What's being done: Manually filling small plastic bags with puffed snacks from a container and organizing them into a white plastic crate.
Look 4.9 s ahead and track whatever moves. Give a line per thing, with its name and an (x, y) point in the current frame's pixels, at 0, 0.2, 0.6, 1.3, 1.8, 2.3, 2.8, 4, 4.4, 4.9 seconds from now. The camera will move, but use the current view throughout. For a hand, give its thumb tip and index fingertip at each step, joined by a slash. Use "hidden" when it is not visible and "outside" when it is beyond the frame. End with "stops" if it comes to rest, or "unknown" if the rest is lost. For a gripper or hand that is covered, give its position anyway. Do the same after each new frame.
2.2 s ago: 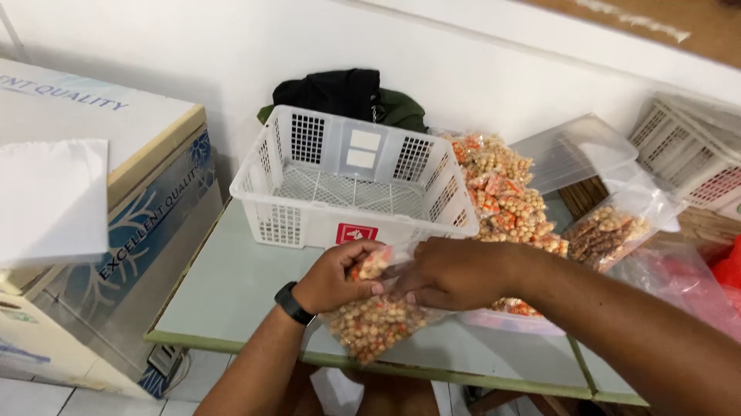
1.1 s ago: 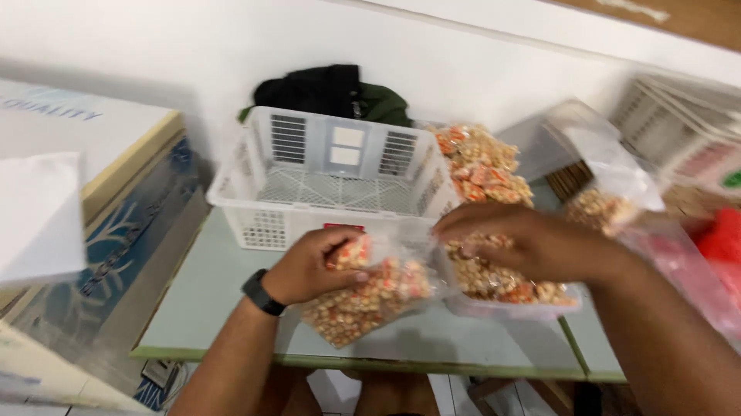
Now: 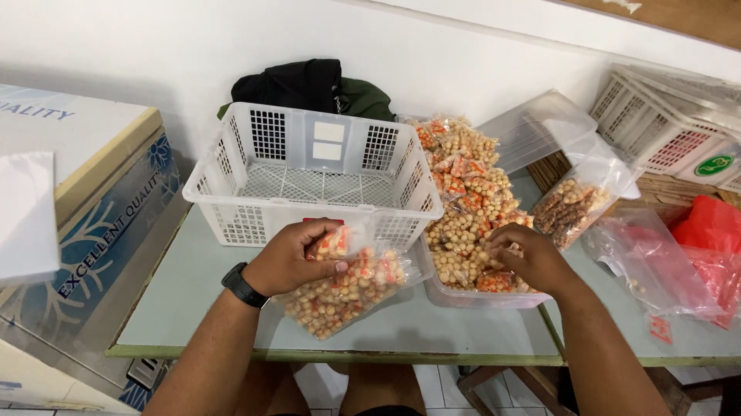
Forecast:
small packet of pale puffed snacks: (500, 254) (497, 251) (510, 233) (564, 249) (559, 265) (558, 267) (551, 262) stops
small snack packet with orange label: hidden hidden hidden hidden hidden hidden hidden (455, 257) (485, 245) (503, 237)
right hand: (496, 253)/(490, 250) (506, 240)/(504, 238) (518, 225)/(520, 221) (570, 247)/(570, 246) (563, 257)/(565, 257) (559, 259)/(561, 245) (568, 246)/(576, 238) (457, 283)/(455, 248) (477, 255)/(490, 242) (493, 241)/(506, 235)

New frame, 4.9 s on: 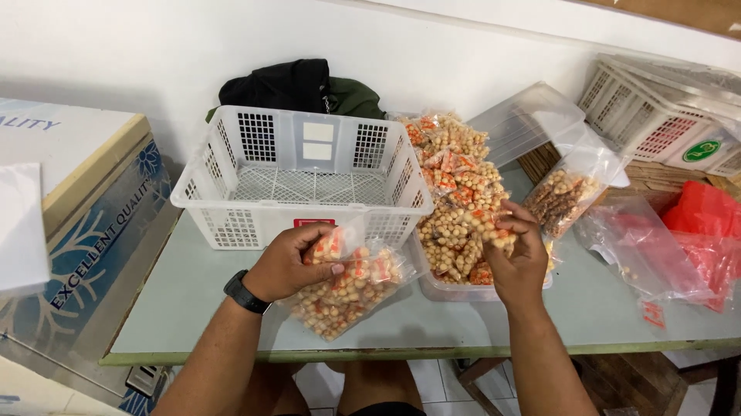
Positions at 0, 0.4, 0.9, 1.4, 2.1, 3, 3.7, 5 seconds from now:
clear plastic bag of snack packets: (344, 287) (348, 286) (344, 294) (341, 290) (345, 298) (341, 299) stops
small snack packet with orange label: (496, 231) (477, 228) (363, 246) (358, 242) (349, 258) (342, 261) (338, 262) (341, 270)
left hand: (341, 275)/(346, 245) (344, 271)/(347, 241) (346, 274)/(352, 242) (341, 273)/(346, 238) (350, 272)/(357, 236) (350, 286)/(345, 235) (347, 284)/(344, 234) (345, 301)/(342, 231)
right hand: (486, 236)/(499, 229) (465, 233)/(482, 215) (380, 233)/(384, 241) (391, 237)/(365, 228) (353, 278)/(352, 275) (371, 275)/(376, 277) (377, 281)/(386, 280) (379, 289)/(381, 288)

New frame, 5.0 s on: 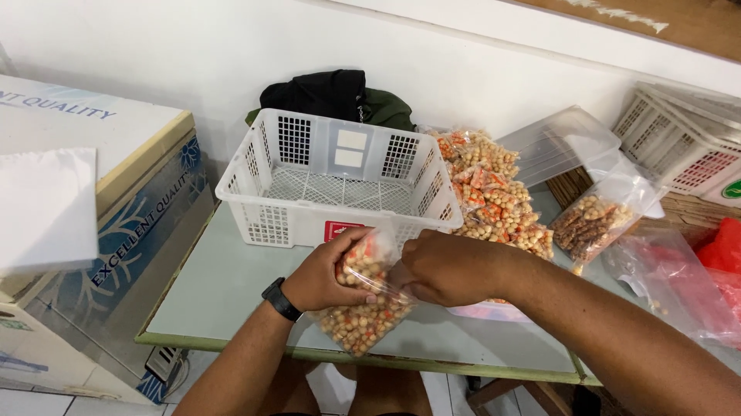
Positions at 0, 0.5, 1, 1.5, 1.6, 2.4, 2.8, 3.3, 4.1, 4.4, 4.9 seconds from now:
clear plastic bag of snack packets: (366, 303) (361, 307) (369, 303) (376, 305) (377, 305) (384, 289) (381, 289) (384, 294) (376, 299) stops
small snack packet with orange label: hidden hidden hidden hidden hidden (497, 268) (506, 260) (412, 257) (393, 269) (390, 277) (390, 274)
left hand: (372, 303)/(374, 234) (373, 302)/(378, 235) (374, 312)/(380, 243) (384, 307)/(387, 242) (382, 307)/(387, 243) (373, 303)/(379, 238) (376, 300)/(377, 232) (385, 304)/(390, 230) (377, 304)/(384, 231) (383, 308)/(390, 233) (377, 305)/(380, 233)
right hand: (407, 294)/(407, 293) (409, 300)/(421, 295) (413, 298)/(433, 297) (418, 299)/(435, 299) (419, 296)/(435, 299) (508, 285)/(490, 264) (509, 272)/(500, 251) (420, 260)/(429, 263) (417, 275)/(399, 272) (410, 291)/(414, 286) (413, 271)/(402, 280)

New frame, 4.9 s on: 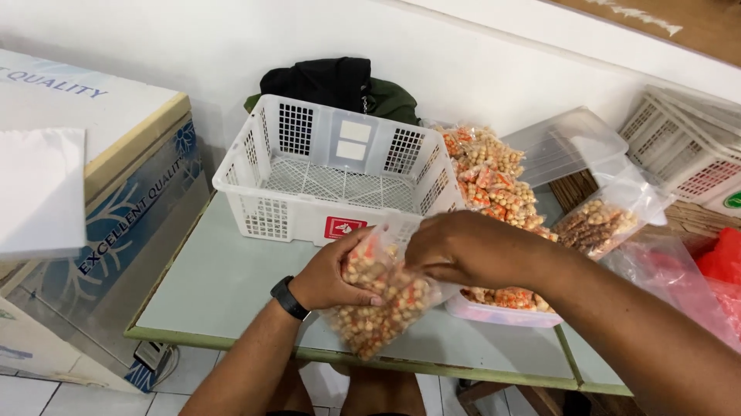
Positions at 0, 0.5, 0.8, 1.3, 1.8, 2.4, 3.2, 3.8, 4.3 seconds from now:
clear plastic bag of snack packets: (376, 296) (376, 270) (378, 272) (384, 281) (381, 269) (402, 262) (395, 274) (402, 271) (386, 275)
left hand: (379, 305)/(385, 231) (372, 285)/(360, 219) (380, 295)/(364, 225) (387, 279)/(391, 249) (389, 239)/(386, 237) (390, 232)/(387, 230) (383, 237)/(405, 246) (416, 261)/(429, 216) (390, 304)/(374, 248)
right hand: (420, 273)/(408, 281) (452, 239)/(439, 198) (394, 275)/(409, 220) (421, 262)/(444, 195) (428, 218)/(435, 217) (439, 249)/(419, 235) (436, 269)/(421, 257) (456, 268)/(445, 262) (401, 298)/(402, 262)

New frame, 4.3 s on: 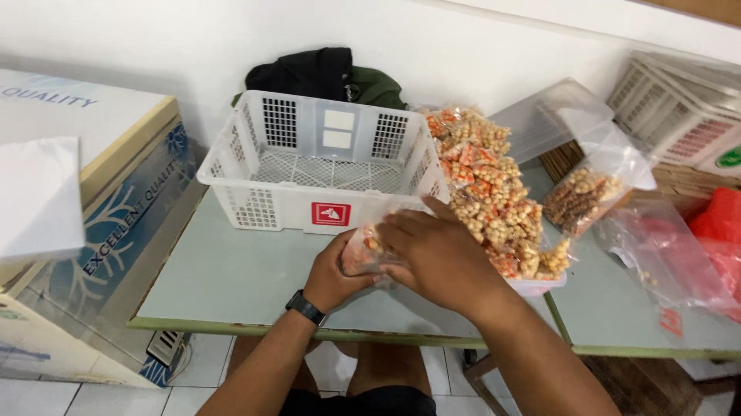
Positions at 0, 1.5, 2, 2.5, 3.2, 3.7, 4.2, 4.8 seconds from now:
clear plastic bag of snack packets: (373, 252) (389, 249) (390, 248) (369, 256) (354, 264) (352, 261) (354, 257) (356, 253)
small packet of pale puffed snacks: (556, 258) (554, 262) (606, 224) (591, 240) (631, 265) (635, 278) stops
left hand: (380, 280)/(363, 228) (380, 282)/(368, 250) (381, 285)/(368, 249) (372, 289)/(358, 256) (363, 298)/(348, 263) (360, 297)/(341, 258) (362, 292)/(347, 264) (365, 288)/(353, 258)
right hand: (384, 270)/(384, 236) (568, 255)/(570, 254) (625, 220)/(622, 218) (608, 235)/(603, 234) (651, 262)/(650, 261) (662, 269)/(661, 268) (649, 272)/(677, 255) (660, 277)/(666, 280)

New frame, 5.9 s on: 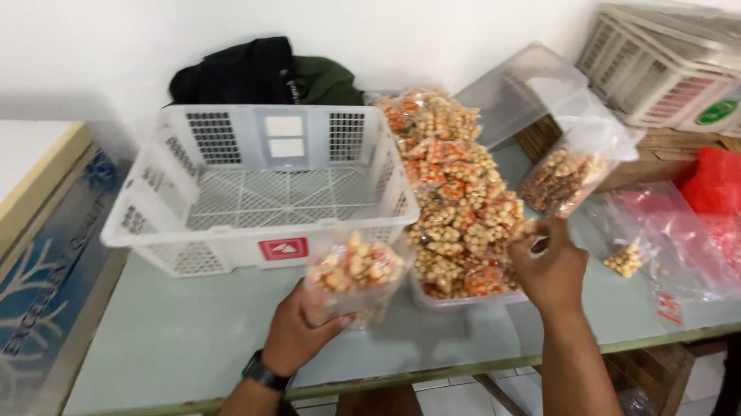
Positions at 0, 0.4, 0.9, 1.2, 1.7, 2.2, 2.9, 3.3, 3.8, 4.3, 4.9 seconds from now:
clear plastic bag of snack packets: (354, 275) (356, 278) (343, 285) (341, 288) (340, 287) (336, 302) (344, 289) (332, 306) (343, 287) stops
small snack packet with orange label: (519, 240) (437, 218) (396, 225) (378, 230) (393, 283) (336, 280) (315, 271) (311, 305) (346, 260) stops
left hand: (351, 320)/(332, 277) (350, 323)/(333, 281) (336, 327)/(323, 286) (333, 330)/(321, 290) (337, 331)/(321, 295) (340, 332)/(322, 293) (336, 332)/(321, 293) stops
right hand: (518, 245)/(534, 228) (458, 243)/(461, 215) (413, 250)/(450, 175) (396, 255)/(391, 203) (360, 281)/(357, 273) (356, 309)/(326, 279) (334, 267)/(355, 277) (312, 304)/(330, 301) (390, 271)/(353, 289) (444, 247)/(440, 226) (432, 246)/(435, 230)

